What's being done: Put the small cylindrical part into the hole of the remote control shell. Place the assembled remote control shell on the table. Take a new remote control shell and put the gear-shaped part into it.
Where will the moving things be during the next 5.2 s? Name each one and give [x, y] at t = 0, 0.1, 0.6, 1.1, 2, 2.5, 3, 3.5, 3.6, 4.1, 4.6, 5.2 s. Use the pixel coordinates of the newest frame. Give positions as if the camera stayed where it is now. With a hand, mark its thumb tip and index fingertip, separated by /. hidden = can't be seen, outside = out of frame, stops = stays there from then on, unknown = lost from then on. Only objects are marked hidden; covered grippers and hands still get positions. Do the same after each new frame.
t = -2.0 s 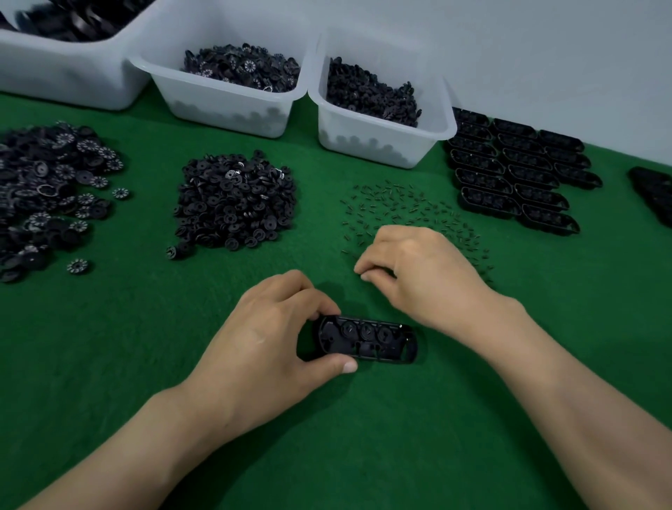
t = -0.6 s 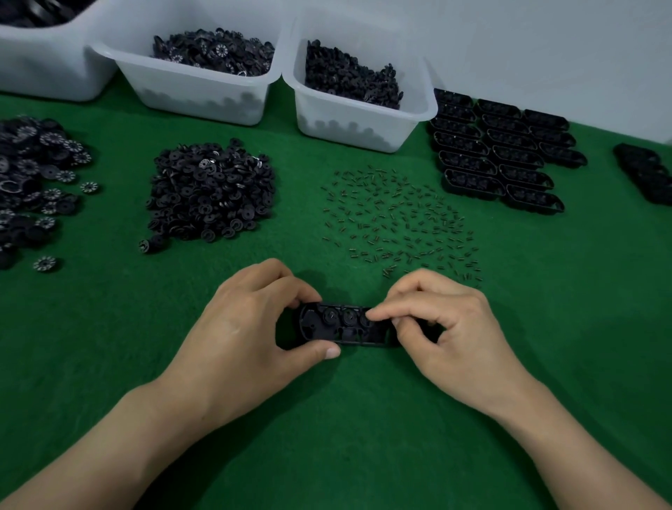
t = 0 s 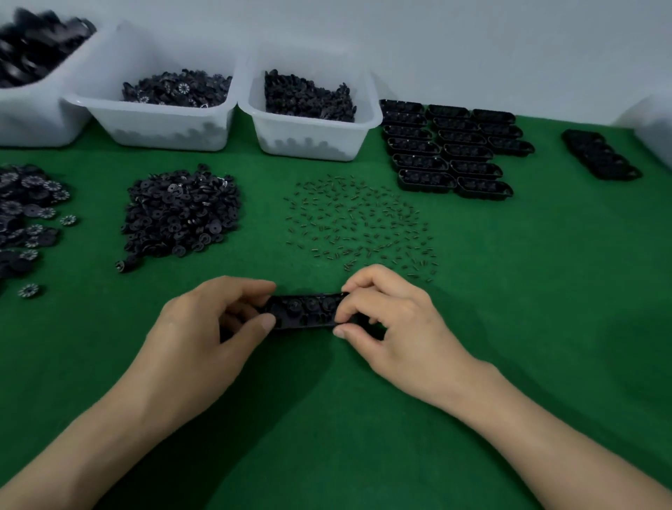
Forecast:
black oblong remote shell: [310, 311] [331, 302] [509, 202] [527, 164] [562, 123] hidden hidden hidden hidden hidden hidden hidden
small black gear wheel: [29, 290] [29, 290] [29, 290] [29, 290] [29, 290] [29, 290] [29, 290] [29, 290] [29, 290] [26, 298] outside outside
left hand: [273, 318]/[283, 284] [277, 305]/[296, 283] [463, 174]/[474, 190] [518, 92]/[506, 145] [371, 175]/[392, 186] outside outside outside outside outside outside outside
right hand: [334, 327]/[338, 323] [351, 317]/[351, 311] [523, 224]/[522, 219] [538, 175]/[536, 171] [407, 187]/[396, 184] outside outside [26, 357]/outside [34, 327]/outside [29, 303]/[10, 300] outside outside

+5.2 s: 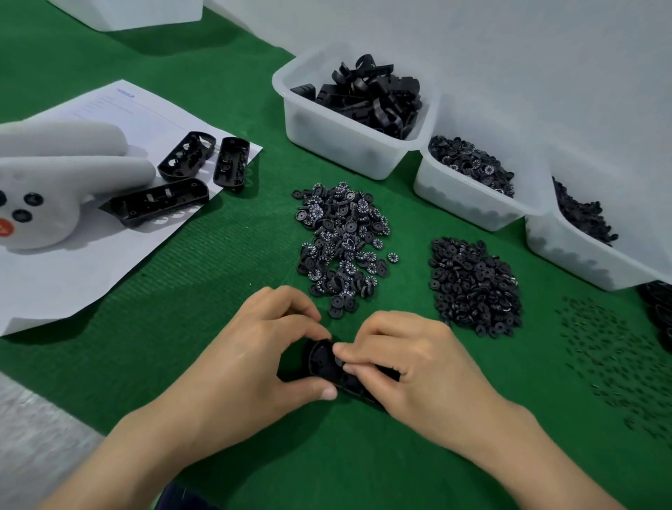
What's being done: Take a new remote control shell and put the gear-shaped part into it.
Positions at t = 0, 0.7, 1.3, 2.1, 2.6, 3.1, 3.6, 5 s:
black oblong remote shell: [352, 374] [356, 376] [357, 381] [358, 383] [358, 383] [361, 385] [360, 386] [491, 411]
small black gear wheel: hidden [375, 322] [360, 361] [357, 370] [357, 369] [358, 368] [357, 369] hidden
small black gear wheel: hidden hidden hidden hidden [369, 327] [391, 326] [378, 372] [481, 404]
small black gear wheel: hidden hidden hidden hidden hidden [369, 341] [353, 341] hidden
left hand: [348, 401]/[343, 344] [351, 409]/[341, 336] [350, 400]/[343, 346] [350, 403]/[342, 348] [347, 401]/[343, 348] [349, 402]/[342, 348] [348, 404]/[341, 349] [458, 429]/[437, 368]
right hand: [342, 359]/[336, 357] [364, 331]/[363, 321] [366, 366]/[351, 356] [348, 319]/[356, 320] [367, 336]/[368, 329] [387, 335]/[386, 327] [380, 376]/[372, 368] [438, 330]/[430, 316]

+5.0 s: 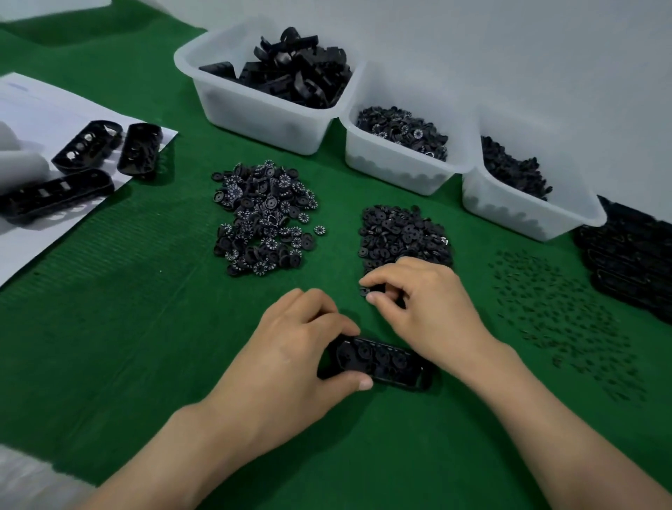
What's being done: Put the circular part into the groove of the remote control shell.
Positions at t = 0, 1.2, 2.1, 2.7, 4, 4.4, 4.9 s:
small black round disc: [366, 291] [365, 350] stops
small black round disc: hidden hidden [389, 313] [384, 352] stops
right hand: [365, 296]/[357, 283] [379, 334]/[369, 320] [391, 320]/[388, 312] [388, 357]/[376, 348] [406, 370]/[405, 366] [399, 362]/[400, 357] [399, 364]/[395, 354]

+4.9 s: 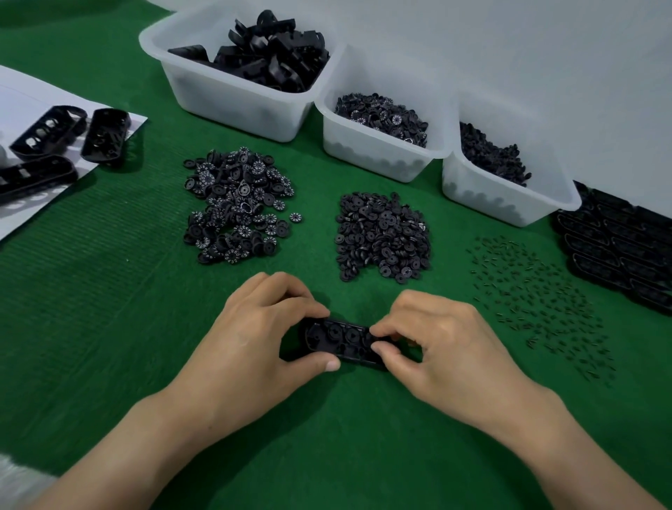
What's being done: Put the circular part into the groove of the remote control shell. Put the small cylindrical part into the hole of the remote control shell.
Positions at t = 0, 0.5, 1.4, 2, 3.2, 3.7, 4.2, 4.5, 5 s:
black oblong remote shell: [351, 343] [387, 353] outside [664, 413] outside outside outside outside outside
small black round disc: [335, 332] [353, 339] [584, 401] hidden [590, 413] stops
small black round disc: [353, 336] [371, 343] [603, 409] hidden [608, 421] hidden hidden hidden [608, 421]
small black round disc: [371, 339] [389, 347] [622, 416] hidden [627, 428] hidden hidden hidden [628, 430]
tiny metal cylindrical pin: hidden hidden [604, 384] [575, 394] hidden hidden hidden hidden hidden
tiny metal cylindrical pin: hidden hidden hidden hidden [593, 377] [595, 417] [594, 416] hidden hidden
left hand: [346, 365]/[334, 318] [366, 370]/[350, 319] [611, 436]/[576, 386] [592, 436]/[561, 387] [621, 450]/[570, 404] stops
right hand: [373, 348]/[370, 338] [412, 353]/[400, 349] [608, 394]/[600, 383] [578, 392]/[576, 392] [587, 377]/[590, 380] [597, 419]/[597, 419] [598, 417]/[599, 420] [602, 418]/[609, 411] [586, 373]/[580, 371]

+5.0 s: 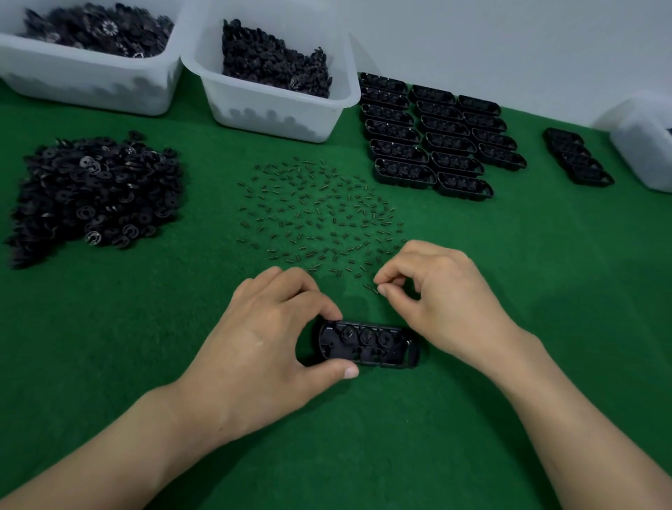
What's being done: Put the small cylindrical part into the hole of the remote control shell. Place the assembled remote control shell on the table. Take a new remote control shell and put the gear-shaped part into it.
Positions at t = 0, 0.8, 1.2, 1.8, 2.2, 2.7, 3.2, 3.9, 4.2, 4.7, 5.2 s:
black oblong remote shell: [368, 344] [368, 342] [371, 340] [380, 347] [433, 288] [534, 171] [526, 171] [542, 136] hidden hidden hidden
tiny metal cylindrical pin: [377, 287] [386, 335] [384, 336] hidden hidden hidden hidden hidden hidden hidden hidden
left hand: [362, 366]/[339, 325] [365, 366]/[341, 325] [365, 366]/[341, 325] [370, 372]/[342, 325] [383, 308]/[382, 259] [518, 88]/[501, 154] [508, 75]/[493, 143] [101, 276]/[124, 272] outside outside outside
right hand: [376, 286]/[372, 285] [390, 335]/[390, 338] [387, 340]/[385, 339] [398, 351]/[395, 340] [418, 316]/[422, 310] [535, 194]/[534, 191] [520, 191]/[521, 179] [256, 267]/[256, 271] outside outside outside

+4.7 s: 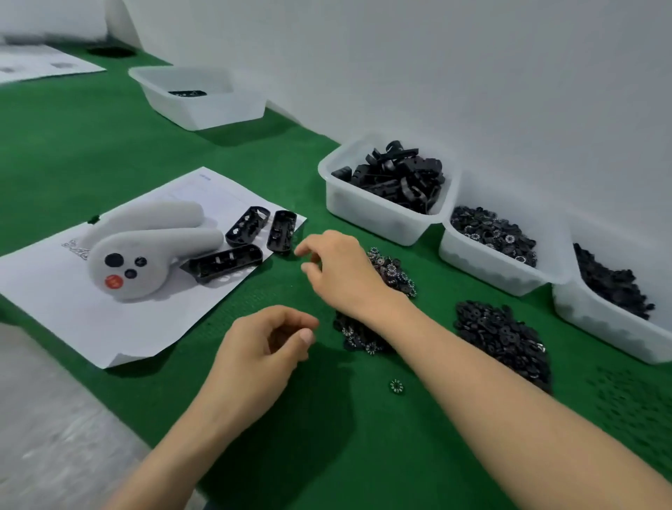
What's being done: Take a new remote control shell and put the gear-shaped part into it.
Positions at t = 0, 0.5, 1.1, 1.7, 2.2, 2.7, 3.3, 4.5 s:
black oblong remote shell: [281, 231] [337, 312] [362, 398] [362, 405] [357, 404] [357, 404] [386, 410] [381, 409]
small black gear wheel: [396, 386] [396, 386] [401, 388] [398, 391] [347, 395] [357, 396] [370, 397] [369, 397]
small black gear wheel: hidden hidden hidden hidden hidden hidden [404, 351] [396, 396]
left hand: [308, 331]/[319, 328] [302, 320]/[285, 268] [347, 424]/[356, 356] [352, 436]/[351, 380] [354, 432]/[351, 387] [355, 432]/[354, 386] [386, 437]/[385, 376] [384, 433]/[378, 384]
right hand: [301, 259]/[296, 248] [359, 326]/[361, 323] [405, 396]/[399, 386] [403, 400]/[393, 383] [350, 397]/[340, 384] [351, 402]/[344, 391] [402, 358]/[401, 351] [401, 399]/[392, 388]

